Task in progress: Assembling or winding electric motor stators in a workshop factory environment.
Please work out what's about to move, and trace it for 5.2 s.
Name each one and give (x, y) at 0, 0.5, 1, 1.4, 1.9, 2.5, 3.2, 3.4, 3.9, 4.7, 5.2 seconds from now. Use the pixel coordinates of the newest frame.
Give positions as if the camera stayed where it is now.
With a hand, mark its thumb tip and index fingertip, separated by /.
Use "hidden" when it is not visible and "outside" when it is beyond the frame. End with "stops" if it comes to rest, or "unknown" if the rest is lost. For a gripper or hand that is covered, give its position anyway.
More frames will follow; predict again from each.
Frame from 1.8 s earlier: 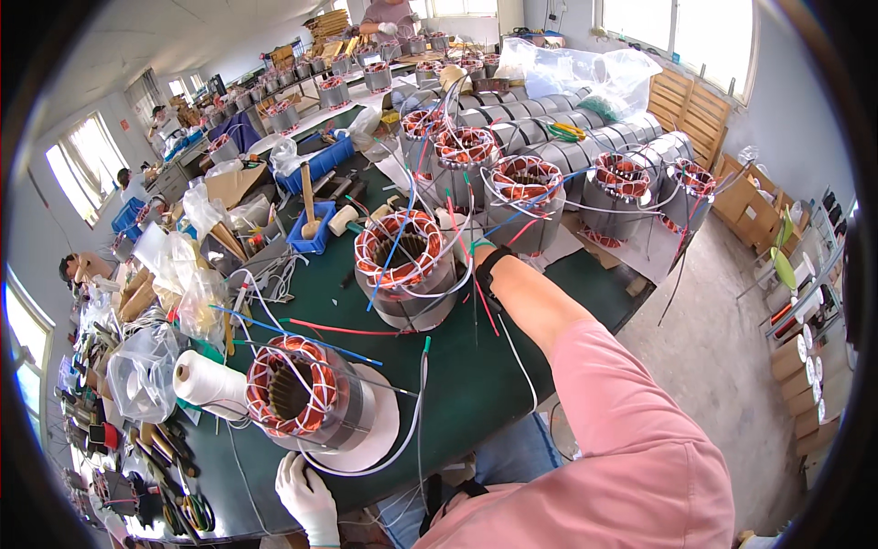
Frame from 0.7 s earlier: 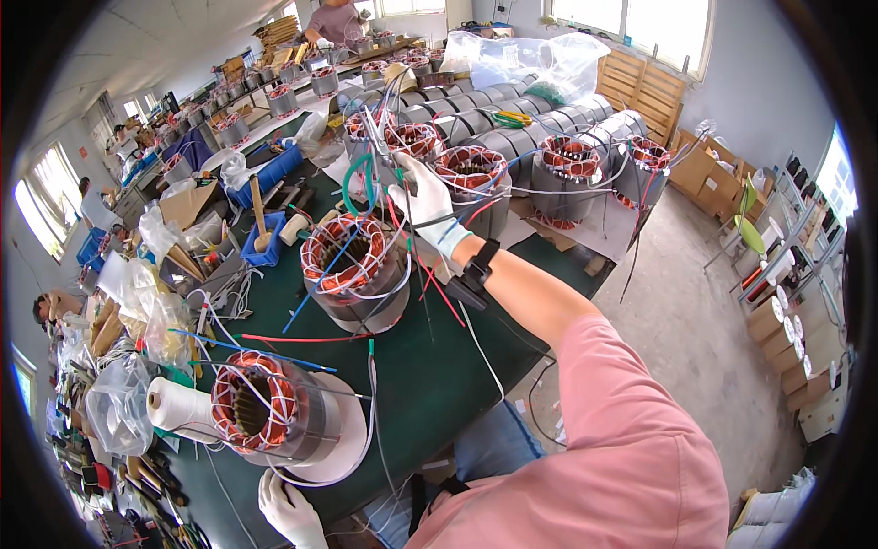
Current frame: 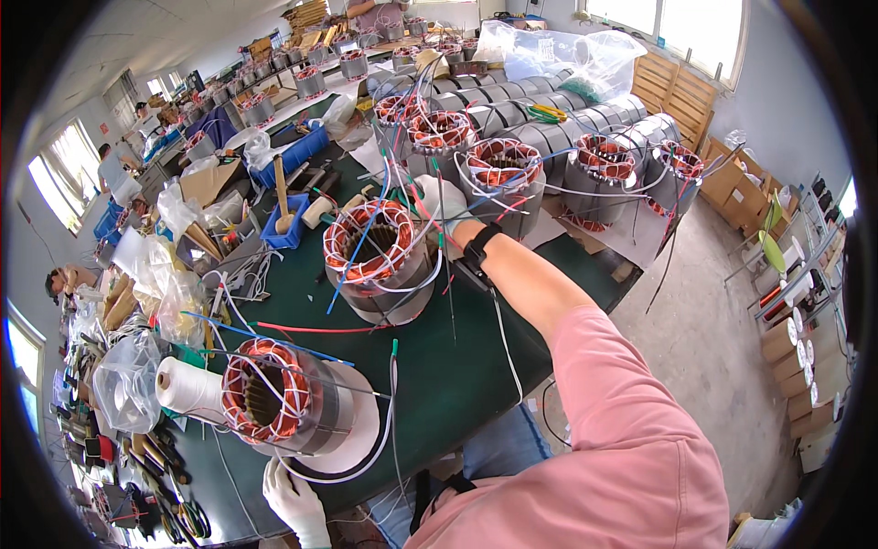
green-handled scissors: (398, 181) (414, 201) (431, 223) (445, 242) (639, 376) (510, 524) outside outside (319, 521) (237, 498) (269, 517)
white binding string: (230, 480) (230, 480) (230, 480) (230, 480) (230, 480) (230, 480) (230, 480) (230, 480) (221, 458) (210, 463) (233, 455)
left hand: (293, 473)/(284, 463) (294, 476)/(283, 464) (292, 475)/(286, 462) (290, 473)/(283, 462) (291, 473)/(285, 464) (328, 541)/(328, 529) (309, 524)/(310, 513) (295, 509)/(294, 498) (227, 473)/(217, 473) (227, 486)/(211, 458) (258, 485)/(249, 471)
right hand: (411, 193)/(419, 188) (431, 221)/(433, 217) (424, 225)/(427, 222) (450, 259)/(453, 250) (642, 410)/(596, 374) (514, 539)/(469, 521) outside outside/(369, 543) (338, 539)/(320, 515) (234, 478)/(245, 503) (278, 520)/(282, 525)

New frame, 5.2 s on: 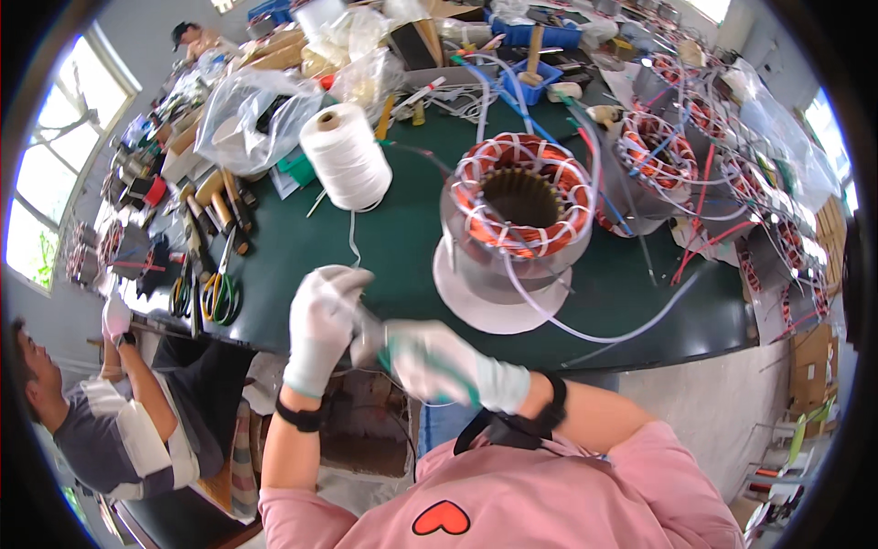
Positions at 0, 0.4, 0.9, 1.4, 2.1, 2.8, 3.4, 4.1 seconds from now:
green-handled scissors: (391, 346) (664, 396) (698, 308) stops
left hand: (358, 299)/(362, 277) (357, 297)/(372, 275) (343, 175)/(335, 153) (467, 222)/(464, 226) (549, 243)/(560, 183) (542, 296)/(545, 285) (464, 121)/(459, 113) (525, 326)/(526, 309)
right hand: (391, 354)/(370, 361) (658, 416)/(659, 380) (680, 344)/(662, 344) (660, 274)/(644, 261) (586, 165)/(577, 146) (571, 323)/(549, 314) (559, 336)/(547, 314) (553, 318)/(536, 306)

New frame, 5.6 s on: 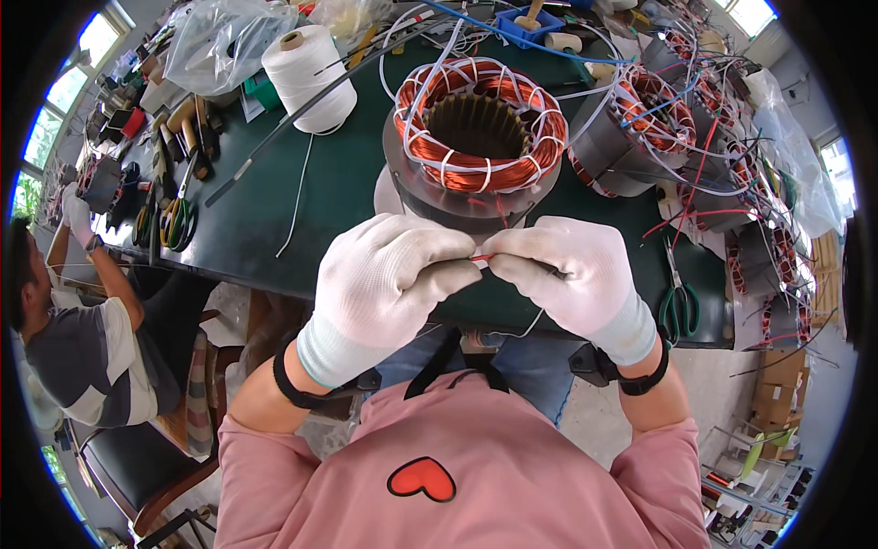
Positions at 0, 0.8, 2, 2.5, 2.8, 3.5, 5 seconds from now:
left hand: (461, 269)/(458, 251) (483, 280)/(481, 243) (303, 167)/(313, 146) (231, 40)/(233, 35) (256, 59)/(243, 53) (287, 51)/(276, 49) (383, 224)/(389, 185)
right hand: (503, 265)/(494, 251) (506, 269)/(500, 247) (530, 265)/(519, 245) (532, 262)/(523, 242) (526, 274)/(518, 244) (530, 242)/(530, 211) (520, 249)/(525, 222)

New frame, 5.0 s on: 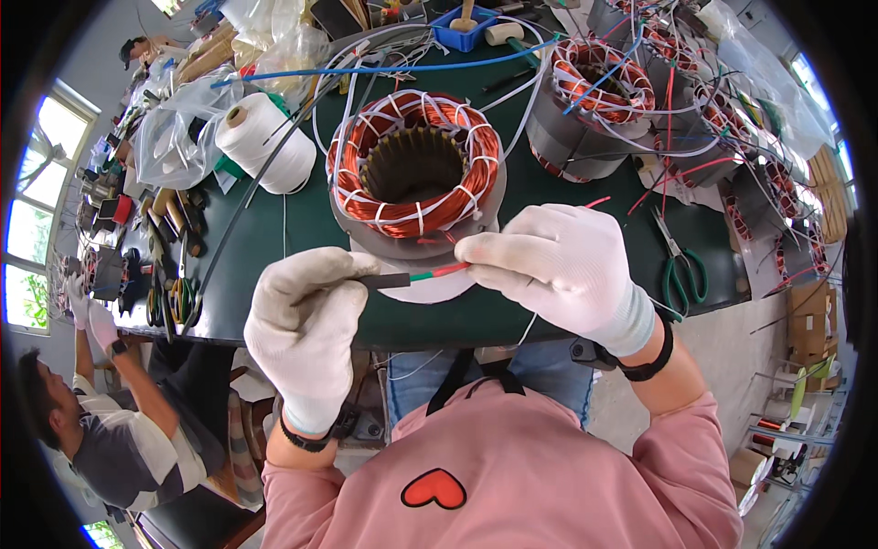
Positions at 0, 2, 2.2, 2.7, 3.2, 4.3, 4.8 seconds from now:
short black insulating sleeve: (383, 281) hidden hidden hidden (411, 299) stops
left hand: (343, 284)/(336, 250) (619, 90)/(589, 22) (656, 216)/(649, 173) (654, 86)/(648, 48) (354, 188)/(371, 144) (215, 266)/(228, 248) (191, 180)/(228, 161)
right hand: (479, 274)/(475, 248) (524, 233)/(517, 213) (528, 231)/(540, 209) (666, 255)/(678, 126) (625, 151)/(608, 194) (527, 94)/(527, 71) (450, 324)/(434, 294)

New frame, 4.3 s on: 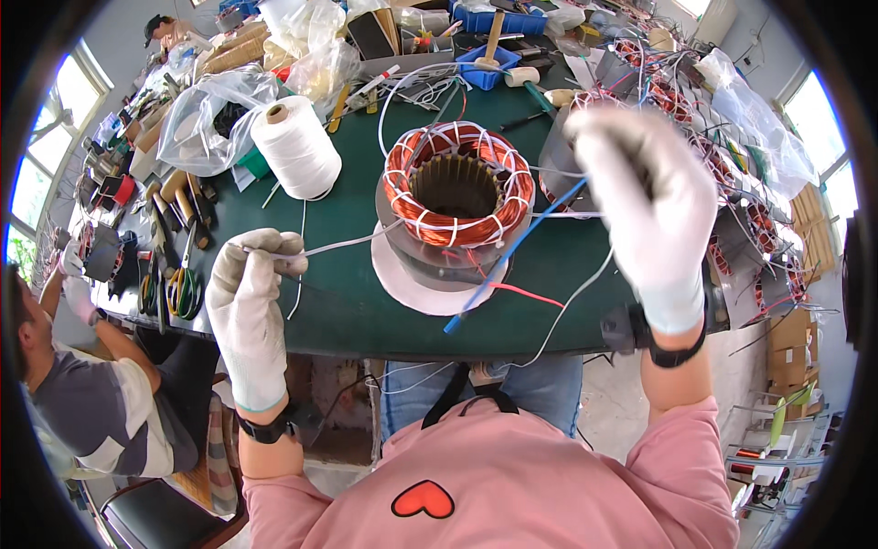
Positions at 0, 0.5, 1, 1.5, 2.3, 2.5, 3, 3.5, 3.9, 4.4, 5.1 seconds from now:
left hand: (259, 251)/(273, 237) (258, 159)/(300, 150) (423, 157)/(425, 134) (392, 181)/(385, 162) (274, 294)/(262, 294) (356, 324)/(343, 298) (290, 272)/(285, 261) (325, 276)/(316, 266) (407, 304)/(401, 292) (760, 256)/(765, 222) (790, 161)/(791, 155)
right hand: (580, 147)/(581, 129) (480, 330)/(470, 303) (532, 246)/(516, 228) (434, 198)/(414, 188) (396, 304)/(387, 285) (389, 324)/(376, 302) (388, 299)/(408, 288) (598, 250)/(605, 211) (717, 317)/(710, 298) (703, 339)/(699, 326) (723, 290)/(721, 290)

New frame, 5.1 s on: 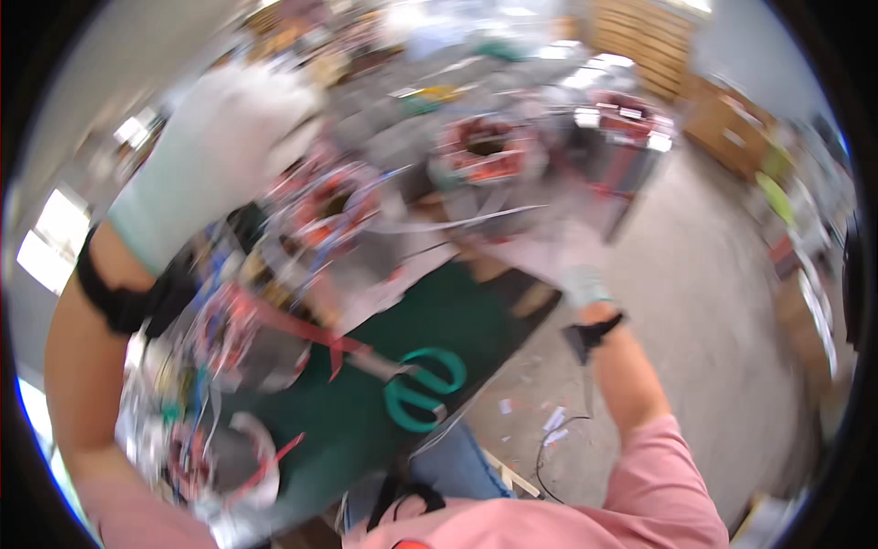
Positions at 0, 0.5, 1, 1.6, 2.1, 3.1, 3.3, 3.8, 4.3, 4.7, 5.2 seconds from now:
clear plastic bag of green pieces: (501, 30) (501, 30) (501, 30) (501, 30) (497, 18) (129, 280) (160, 387) (160, 387) (160, 387) (168, 407) (189, 414)
left hand: (288, 127)/(288, 111) (50, 353)/(48, 349) outside (463, 28)/(462, 31) (496, 33)/(491, 29) (79, 261)/(88, 258) (95, 358)/(103, 351) unknown
right hand: (554, 232)/(559, 228) (574, 214)/(576, 201) (572, 220)/(574, 216) (567, 253)/(567, 247) (547, 257)/(547, 248) (597, 230)/(603, 215) (601, 254)/(599, 239) (286, 525)/(293, 511) (346, 539)/(327, 517) (133, 393)/(144, 382) (188, 396)/(189, 370)

